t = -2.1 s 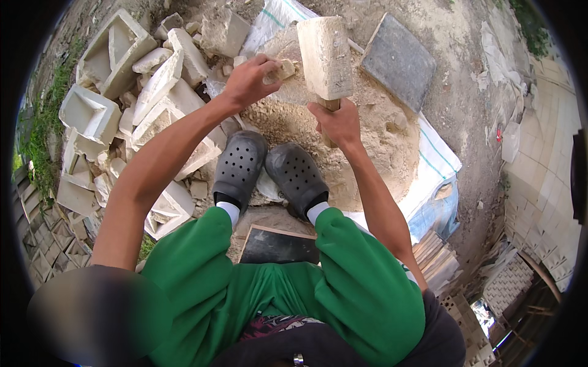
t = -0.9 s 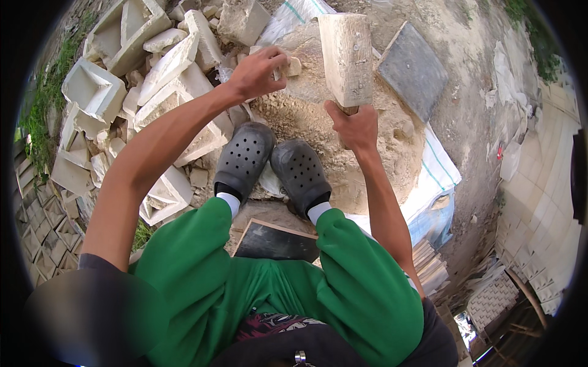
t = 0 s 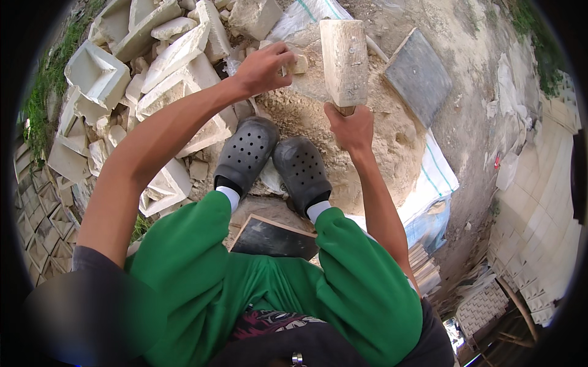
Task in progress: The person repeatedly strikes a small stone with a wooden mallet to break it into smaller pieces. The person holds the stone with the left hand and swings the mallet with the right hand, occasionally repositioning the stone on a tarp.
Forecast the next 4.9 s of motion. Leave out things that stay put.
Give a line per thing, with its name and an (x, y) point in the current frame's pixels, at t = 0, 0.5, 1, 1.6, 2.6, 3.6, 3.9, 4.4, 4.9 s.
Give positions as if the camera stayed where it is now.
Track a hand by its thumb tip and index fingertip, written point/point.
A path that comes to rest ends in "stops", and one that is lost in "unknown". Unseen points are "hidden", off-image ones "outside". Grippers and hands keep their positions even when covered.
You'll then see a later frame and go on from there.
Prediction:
wooden mallet: (345, 64) (353, 68) (354, 78) (346, 80) (350, 86) (349, 81) (355, 83) (378, 92) (378, 94)
small beige stone: (297, 64) (294, 63) (295, 63) (295, 62) (295, 61) (297, 61) (296, 57) (301, 65) (310, 59)
left hand: (287, 76)/(294, 61) (284, 74)/(292, 61) (285, 71)/(290, 58) (285, 71)/(291, 57) (285, 70)/(290, 60) (287, 71)/(293, 58) (286, 67)/(294, 52) (289, 68)/(303, 56) (296, 63)/(310, 53)
right hand: (325, 106)/(334, 110) (325, 111)/(334, 112) (331, 112)/(340, 111) (335, 122)/(343, 122) (341, 129)/(351, 127) (341, 123)/(352, 122) (341, 124)/(349, 127) (358, 127)/(362, 131) (356, 126)/(360, 130)

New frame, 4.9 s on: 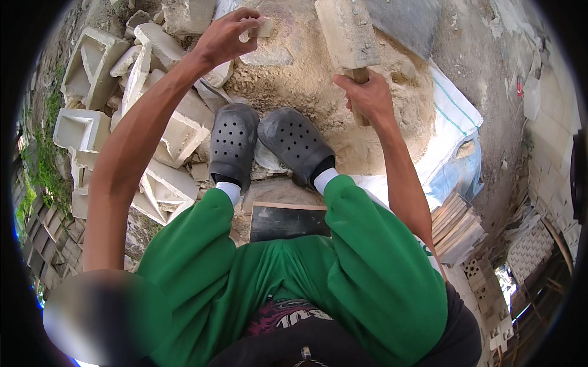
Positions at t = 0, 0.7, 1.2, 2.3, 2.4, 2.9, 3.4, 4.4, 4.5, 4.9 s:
wooden mallet: (348, 37) (349, 32) (350, 33) (289, 25) (294, 17) (296, 10) (298, 9) (314, 20) (311, 22) (306, 25)
small beige stone: (262, 28) (292, 45) (286, 33) (259, 36) (262, 34) (263, 34) (263, 34) (266, 34) (266, 26) (259, 38)
left hand: (249, 38)/(259, 22) (278, 49)/(288, 38) (276, 43)/(287, 31) (258, 45)/(253, 29) (258, 45)/(253, 30) (258, 46)/(254, 32) (258, 46)/(254, 31) (263, 42)/(257, 23) (263, 38)/(259, 19) (260, 48)/(258, 31)
right hand: (334, 79)/(344, 82) (336, 75)/(345, 83) (336, 78)/(345, 84) (294, 73)/(307, 68) (296, 71)/(307, 64) (293, 65)/(304, 56) (302, 63)/(314, 60) (306, 72)/(315, 72) (303, 74)/(314, 73) (300, 77)/(313, 74)

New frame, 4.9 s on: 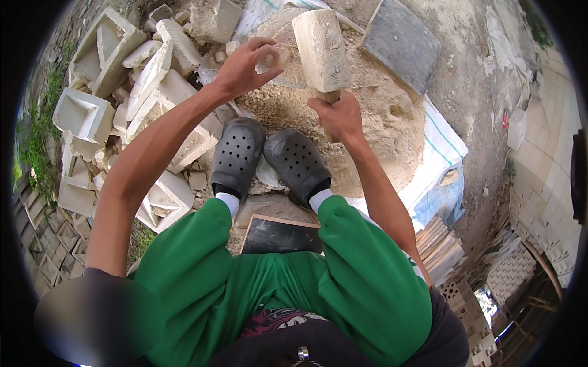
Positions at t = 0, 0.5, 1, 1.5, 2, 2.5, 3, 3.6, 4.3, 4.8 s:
wooden mallet: (322, 53) (337, 41) (325, 42) (319, 53) (316, 51) (308, 52) (319, 49) (328, 38) (343, 45) (324, 54)
small beige stone: (277, 58) (283, 49) (281, 52) (283, 53) (280, 58) (279, 58) (280, 57) (279, 58) (275, 62) (262, 60)
left hand: (276, 67)/(277, 51) (284, 63)/(277, 39) (277, 63)/(278, 41) (280, 64)/(280, 42) (273, 69)/(271, 52) (273, 68)/(273, 52) (272, 68)/(274, 52) (271, 69)/(273, 52) (267, 73)/(270, 50) (257, 74)/(251, 52)
right hand: (311, 102)/(320, 99) (317, 92)/(325, 92) (316, 94)/(324, 94) (313, 100)/(320, 101) (311, 98)/(318, 96) (304, 99)/(312, 95) (311, 95)/(317, 95) (310, 91)/(315, 91) (322, 93)/(334, 84) (315, 94)/(329, 84)

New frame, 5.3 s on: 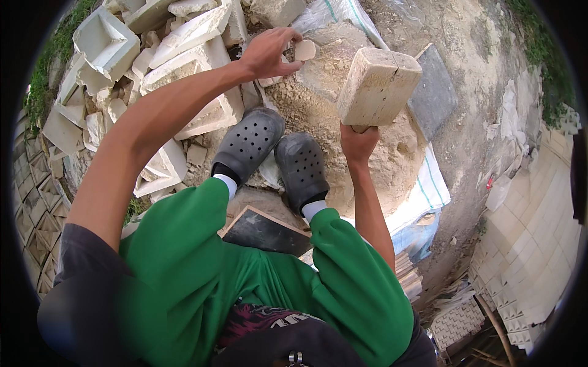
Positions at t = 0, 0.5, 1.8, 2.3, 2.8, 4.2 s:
wooden mallet: (377, 88) (357, 88) (348, 71) (348, 70) (347, 68) (375, 99)
small beige stone: (305, 50) (305, 49) (304, 54) (306, 62) (309, 75) (315, 77)
left hand: (298, 63)/(297, 38) (299, 61)/(300, 38) (293, 66)/(298, 42) (294, 72)/(300, 49) (302, 85)/(303, 66) (307, 90)/(310, 67)
right hand: (341, 112)/(354, 110) (344, 122)/(350, 127) (338, 107)/(352, 107) (337, 109)/(351, 106) (330, 100)/(326, 108) (340, 130)/(344, 125)

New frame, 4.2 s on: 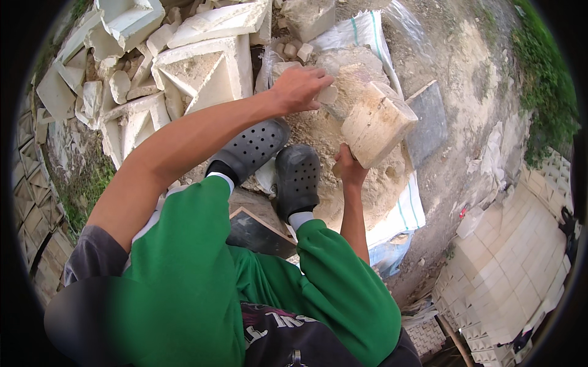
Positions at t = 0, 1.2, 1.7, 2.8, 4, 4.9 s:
wooden mallet: (377, 125) (357, 126) (353, 113) (365, 123) (386, 142) (377, 139)
small beige stone: (327, 94) (339, 59) (322, 65) (317, 70) hidden hidden
left hand: (316, 104)/(325, 84) (334, 70)/(337, 48) (316, 76)/(317, 52) (310, 82)/(312, 59) (348, 133)/(356, 101) (339, 138)/(349, 103)
right hand: (339, 147)/(343, 143) (336, 155)/(341, 152) (334, 142)/(342, 138) (335, 150)/(345, 148) (354, 159)/(354, 164) (350, 162)/(349, 165)

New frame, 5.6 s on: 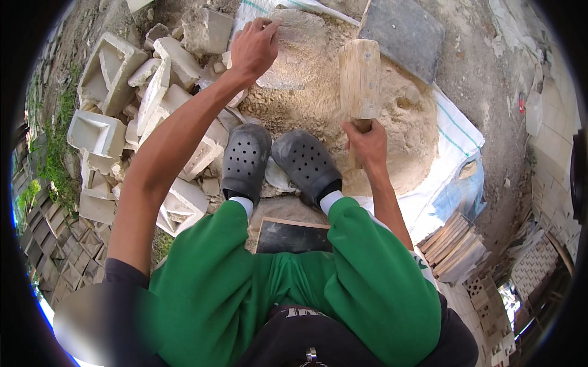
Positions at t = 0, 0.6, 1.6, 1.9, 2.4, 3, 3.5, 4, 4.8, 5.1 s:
wooden mallet: (360, 82) (356, 82) (341, 75) (330, 53) (327, 53) (316, 58) (322, 54) (354, 67) (351, 74) (322, 79)
left hand: (276, 35)/(280, 20) (263, 35)/(263, 27) (279, 74)/(278, 46) (294, 66)/(298, 38) (270, 70)/(265, 41) unknown
right hand: (344, 123)/(353, 127) (341, 125)/(350, 128) (330, 120)/(341, 121) (320, 100)/(332, 100) (320, 100)/(333, 96) (309, 105)/(321, 96) (312, 106)/(321, 93) (343, 111)/(353, 114) (341, 119)/(350, 121) (316, 121)/(326, 106)

